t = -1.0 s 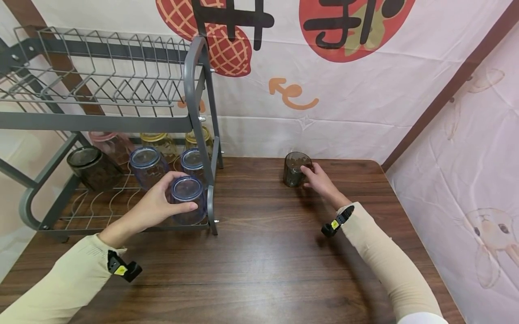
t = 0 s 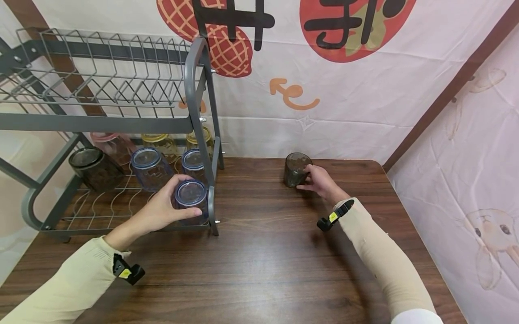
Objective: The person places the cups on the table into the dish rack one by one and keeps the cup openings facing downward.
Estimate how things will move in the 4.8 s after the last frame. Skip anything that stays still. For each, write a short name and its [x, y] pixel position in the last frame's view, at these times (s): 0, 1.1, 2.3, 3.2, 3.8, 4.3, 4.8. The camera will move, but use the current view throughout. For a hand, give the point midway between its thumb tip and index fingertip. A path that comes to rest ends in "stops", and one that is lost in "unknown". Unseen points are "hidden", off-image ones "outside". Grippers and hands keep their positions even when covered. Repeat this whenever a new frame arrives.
dark gray transparent cup: [297, 170] [299, 170] [303, 169] [302, 169] [296, 172] [292, 174] [288, 178]
left hand: [186, 195] [185, 193] [171, 178] [181, 179] [213, 194] [227, 193] [233, 189]

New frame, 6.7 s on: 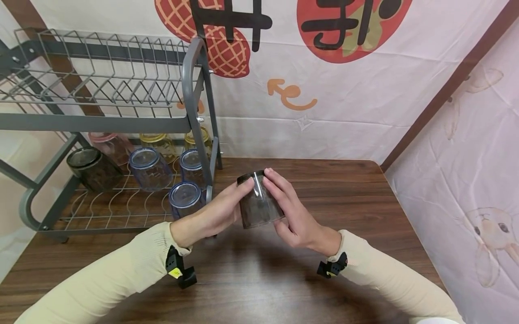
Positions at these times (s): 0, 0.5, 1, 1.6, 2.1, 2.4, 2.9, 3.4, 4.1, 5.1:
dark gray transparent cup: [259, 199] [255, 200] [251, 201] [244, 201] [224, 200] [208, 197] [177, 196] [150, 196] [130, 193] [133, 199]
left hand: [248, 180] [246, 184] [242, 184] [237, 184] [217, 183] [202, 181] [171, 180] [142, 182] [123, 181] [125, 191]
right hand: [259, 198] [258, 200] [258, 196] [263, 179] [261, 170] [253, 176] [236, 193] [215, 209] [200, 214] [200, 214]

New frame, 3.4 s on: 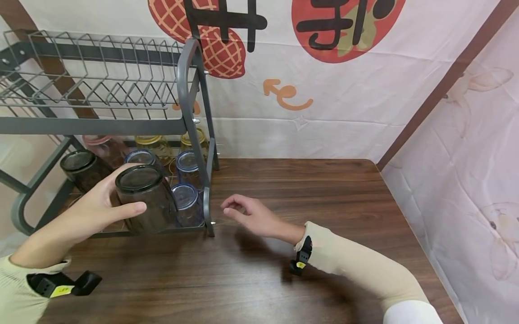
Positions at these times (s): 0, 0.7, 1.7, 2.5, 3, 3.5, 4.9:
dark gray transparent cup: [147, 198] [126, 195] [130, 201] [136, 205] [133, 202] [134, 201] [124, 192]
left hand: [138, 184] [119, 184] [121, 194] [127, 195] [123, 194] [117, 189] [182, 189]
right hand: [212, 210] [197, 215] [198, 215] [197, 215] [197, 215] [197, 215] [245, 178]

